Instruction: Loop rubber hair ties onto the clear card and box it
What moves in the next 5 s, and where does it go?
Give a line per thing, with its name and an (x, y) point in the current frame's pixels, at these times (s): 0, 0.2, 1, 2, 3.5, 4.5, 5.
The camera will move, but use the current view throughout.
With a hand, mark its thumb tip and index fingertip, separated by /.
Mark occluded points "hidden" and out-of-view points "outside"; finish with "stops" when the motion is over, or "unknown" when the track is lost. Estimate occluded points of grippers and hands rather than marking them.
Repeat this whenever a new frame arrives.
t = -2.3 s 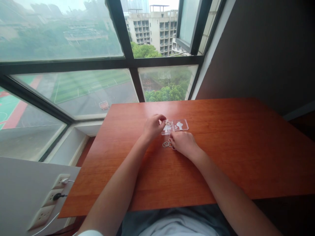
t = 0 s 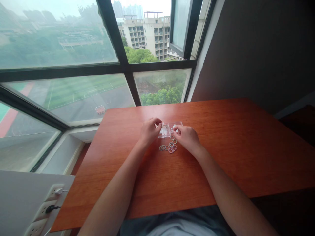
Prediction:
pale yellow hair tie: (174, 142) (174, 142) (174, 141) (172, 141) (171, 130) (161, 127) (161, 126)
left hand: (161, 124)/(162, 125) (160, 124)/(161, 124) (159, 124)/(160, 124) (159, 124)/(160, 124) (170, 131)/(172, 133) (159, 129)/(160, 130) (160, 129)/(161, 130)
right hand: (175, 132)/(174, 131) (175, 135)/(175, 135) (176, 141)/(175, 142) (174, 142)/(173, 143) (174, 131)/(174, 130) (174, 138)/(174, 138) (174, 138)/(174, 138)

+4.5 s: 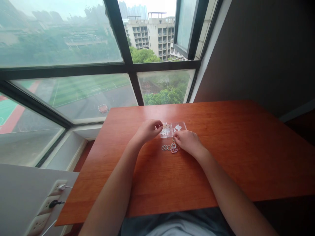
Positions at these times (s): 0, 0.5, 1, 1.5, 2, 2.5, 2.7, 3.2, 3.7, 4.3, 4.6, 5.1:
pale green hair tie: (174, 139) (174, 138) (173, 130) (173, 130) (164, 129) (164, 130) (165, 132) hidden hidden hidden hidden hidden
pale green hair tie: hidden hidden (173, 145) (173, 145) (173, 145) (173, 145) (173, 145) (173, 146) (173, 145) (173, 131) (172, 130) (162, 129)
left hand: (162, 128)/(163, 129) (163, 129)/(163, 129) (167, 129)/(167, 131) (172, 132)/(174, 133) (163, 129)/(163, 132) (162, 129)/(164, 130) (162, 128)/(163, 129) (162, 128)/(163, 129) (161, 129)/(163, 129) (173, 132)/(174, 132) (171, 132)/(173, 134) (160, 129)/(161, 130)
right hand: (176, 138)/(176, 138) (176, 138)/(176, 138) (176, 131)/(175, 131) (176, 132)/(175, 131) (177, 133)/(175, 132) (176, 134)/(174, 133) (176, 138)/(174, 138) (177, 147)/(174, 148) (176, 145)/(174, 146) (175, 132)/(175, 132) stops

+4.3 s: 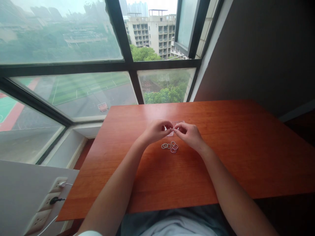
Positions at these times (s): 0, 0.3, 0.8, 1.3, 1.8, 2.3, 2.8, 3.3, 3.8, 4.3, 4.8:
pale green hair tie: (173, 129) (172, 128) (162, 128) (164, 131) hidden hidden hidden hidden hidden hidden hidden
pale green hair tie: (173, 143) (173, 143) (173, 143) (173, 143) (173, 142) (172, 133) (173, 129) (164, 128) (163, 129) (163, 131) hidden
left hand: (173, 130)/(173, 131) (171, 130)/(173, 132) (160, 127)/(161, 129) (160, 127)/(161, 127) (162, 127)/(164, 128) (164, 127)/(166, 129) (172, 132)/(172, 133) (164, 127)/(164, 129) (161, 128)/(162, 129) stops
right hand: (175, 130)/(175, 131) (174, 131)/(174, 130) (175, 131)/(174, 131) (175, 139)/(174, 140) (175, 141)/(174, 142) (174, 135)/(173, 135) (176, 130)/(175, 130) (175, 130)/(174, 130) (175, 131)/(173, 131) (175, 132)/(173, 132) (168, 145)/(166, 144)

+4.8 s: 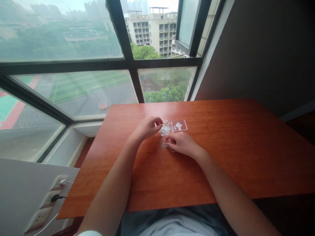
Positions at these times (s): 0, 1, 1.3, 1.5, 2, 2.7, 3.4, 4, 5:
pale green hair tie: (166, 144) (166, 145) (170, 130) (172, 128) (172, 127) (163, 127) (164, 131) hidden hidden
pale green hair tie: (169, 145) (169, 145) (169, 145) (169, 145) (169, 145) (169, 145) (171, 145) (172, 141) (172, 130)
left hand: (161, 126)/(162, 126) (161, 126)/(163, 126) (162, 126)/(163, 126) (165, 128)/(166, 128) (170, 130)/(170, 132) (162, 127)/(164, 125) stops
right hand: (169, 144)/(167, 143) (168, 145)/(168, 146) (172, 133)/(172, 132) (176, 129)/(175, 129) (175, 130)/(174, 129) (174, 133)/(173, 133) (174, 143)/(173, 145) (174, 139)/(174, 140) (175, 130)/(175, 131)

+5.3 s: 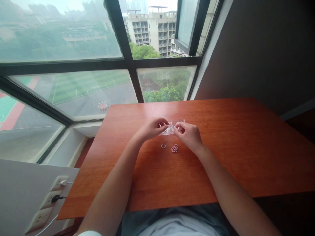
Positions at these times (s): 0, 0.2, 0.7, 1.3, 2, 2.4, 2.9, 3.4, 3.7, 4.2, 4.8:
pale green hair tie: (172, 128) (173, 128) (172, 128) (162, 127) (163, 130) hidden hidden hidden hidden hidden hidden
pale green hair tie: (163, 146) (163, 146) (163, 146) (163, 146) (164, 146) (166, 145) (168, 135) (171, 129) (171, 130) (163, 127) (163, 129)
left hand: (168, 127)/(169, 127) (171, 129)/(171, 130) (169, 130)/(171, 131) (160, 124)/(161, 125) (160, 125)/(162, 125) (161, 125)/(163, 126) (163, 125)/(164, 126) (169, 126)/(168, 128) (171, 130)/(171, 133) (163, 126)/(163, 128) (163, 126)/(164, 127)
right hand: (176, 129)/(176, 129) (176, 129)/(176, 129) (175, 129)/(175, 129) (176, 129)/(175, 130) (166, 142)/(165, 142) (168, 143)/(169, 144) (169, 137)/(169, 137) (175, 129)/(174, 129) stops

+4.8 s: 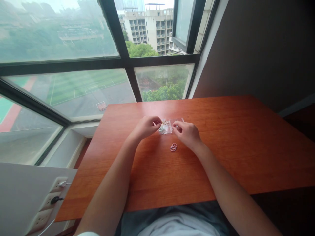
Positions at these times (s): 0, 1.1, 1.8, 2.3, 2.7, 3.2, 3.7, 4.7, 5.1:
pink hair tie: (174, 146) (171, 141) (172, 126) (171, 127) (169, 125) (168, 125) (168, 125) (168, 125) hidden
pink hair tie: (173, 147) (173, 147) (173, 147) (173, 147) (173, 147) (173, 147) (169, 142) (169, 140) (169, 129)
left hand: (161, 125)/(162, 126) (161, 125)/(162, 125) (164, 126)/(165, 128) (170, 129)/(170, 131) (166, 127)/(167, 128) stops
right hand: (174, 128)/(173, 128) (173, 140)/(173, 141) (175, 128)/(174, 128) (174, 128)/(173, 128) (174, 129)/(173, 128) (171, 136)/(169, 136) (171, 141)/(172, 142) (171, 139)/(172, 140) (173, 128)/(173, 128)

